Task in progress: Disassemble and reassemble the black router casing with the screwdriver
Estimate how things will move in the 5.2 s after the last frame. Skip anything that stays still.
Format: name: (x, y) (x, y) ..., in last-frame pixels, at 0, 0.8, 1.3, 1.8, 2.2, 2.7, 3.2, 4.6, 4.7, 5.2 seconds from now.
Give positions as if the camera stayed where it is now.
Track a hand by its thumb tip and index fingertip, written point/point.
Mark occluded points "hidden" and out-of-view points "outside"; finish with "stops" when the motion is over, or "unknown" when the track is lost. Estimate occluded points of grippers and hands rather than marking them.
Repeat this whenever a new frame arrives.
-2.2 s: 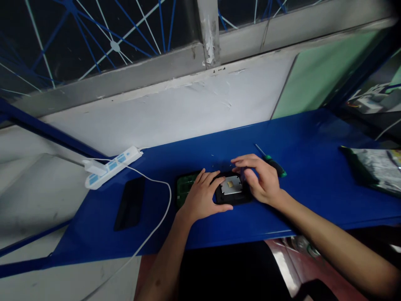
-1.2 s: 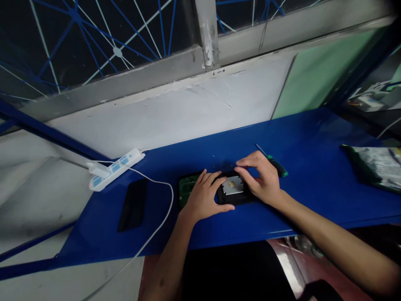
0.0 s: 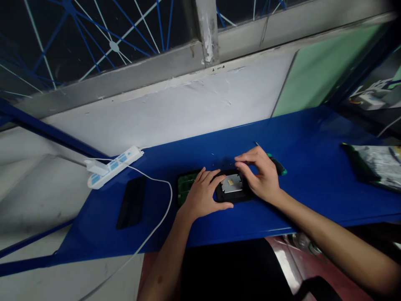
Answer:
small purple-handled screwdriver: (240, 171) (243, 171) (240, 171) (239, 172) (243, 173) (246, 173) (248, 175) (245, 177) stops
right hand: (238, 165)/(236, 161) (251, 164)/(240, 161) (238, 170)/(235, 166) (238, 172)/(235, 166) (244, 170)/(237, 167) (253, 167)/(241, 164) (260, 167)/(247, 159) (247, 169)/(244, 161) (250, 167)/(246, 157) (251, 166)/(245, 156)

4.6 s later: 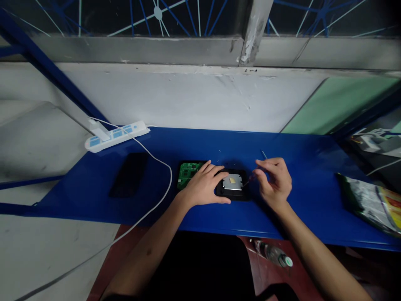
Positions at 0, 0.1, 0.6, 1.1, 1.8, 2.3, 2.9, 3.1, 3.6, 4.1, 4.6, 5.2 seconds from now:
small purple-handled screwdriver: (253, 176) (253, 175) (252, 174) (253, 175) (248, 163) (253, 164) (233, 166) (231, 168) stops
left hand: (231, 204)/(229, 175) (231, 204)/(229, 175) (231, 204)/(229, 175) (231, 204)/(229, 174) (238, 192)/(232, 170) (231, 185)/(228, 169) (229, 203)/(228, 173) stops
right hand: (256, 170)/(257, 162) (259, 169)/(260, 158) (260, 169)/(258, 157) (257, 169)/(260, 160) (252, 165)/(257, 162) (260, 160)/(265, 154) (233, 161)/(236, 151) (229, 164)/(234, 153) (230, 165)/(233, 154) (227, 169)/(231, 161) (228, 169)/(227, 159) (234, 167)/(229, 158)

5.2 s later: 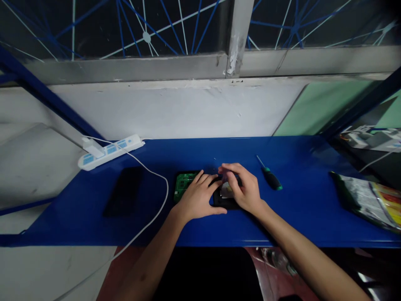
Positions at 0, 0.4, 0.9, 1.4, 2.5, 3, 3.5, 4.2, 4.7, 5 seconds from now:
right hand: (228, 175)/(222, 168) (221, 180)/(223, 176) (224, 183)/(220, 175) (234, 177)/(225, 173) (227, 179)/(226, 171) (223, 181)/(223, 172) (235, 178)/(225, 169) (229, 177)/(226, 167) (233, 175)/(226, 166) (227, 177)/(225, 170)

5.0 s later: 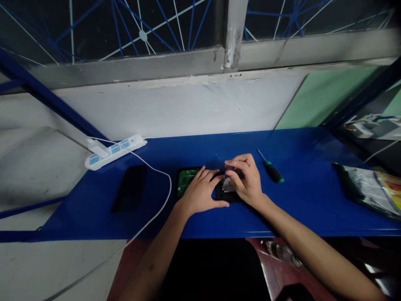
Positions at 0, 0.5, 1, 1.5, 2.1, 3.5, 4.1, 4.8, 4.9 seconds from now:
small purple-handled screwdriver: (229, 170) (227, 171) (228, 171) (228, 170) (229, 170) (254, 152) (244, 158) stops
left hand: (229, 206)/(226, 177) (229, 206)/(227, 177) (229, 207)/(227, 177) (230, 207)/(227, 177) (229, 206)/(226, 177) (233, 182)/(231, 169) (231, 207)/(227, 174) stops
right hand: (228, 171)/(225, 164) (232, 171)/(226, 163) (235, 171)/(227, 163) (235, 169)/(229, 159) (234, 169)/(228, 160) (262, 146)/(262, 137) (243, 159)/(242, 156) (232, 196)/(232, 177) (234, 199)/(233, 179)

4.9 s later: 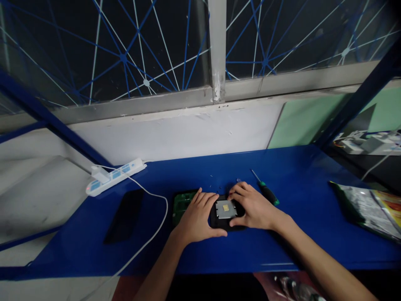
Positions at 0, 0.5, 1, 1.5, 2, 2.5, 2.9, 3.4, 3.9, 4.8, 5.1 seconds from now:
silver metal plate with yellow pad: (226, 209) (227, 208) (225, 197) (223, 196) (223, 198) (221, 196) (222, 197) (221, 203) (221, 203) (219, 198) (219, 198)
left hand: (228, 238)/(222, 198) (228, 239)/(222, 196) (226, 229)/(219, 188) (220, 205)/(221, 189) (220, 206)/(220, 190) (218, 205)/(218, 188) (217, 205)/(218, 188) (221, 209)/(223, 192) (228, 214)/(222, 192) (217, 207)/(216, 190) (216, 206)/(216, 189)
right hand: (230, 225)/(228, 202) (232, 219)/(229, 203) (231, 208)/(228, 191) (228, 206)/(226, 188) (227, 207)/(225, 187) (227, 207)/(225, 188) (226, 209)/(224, 188) (223, 221)/(219, 191) (221, 219)/(218, 189) (228, 207)/(224, 190) (229, 207)/(225, 188)

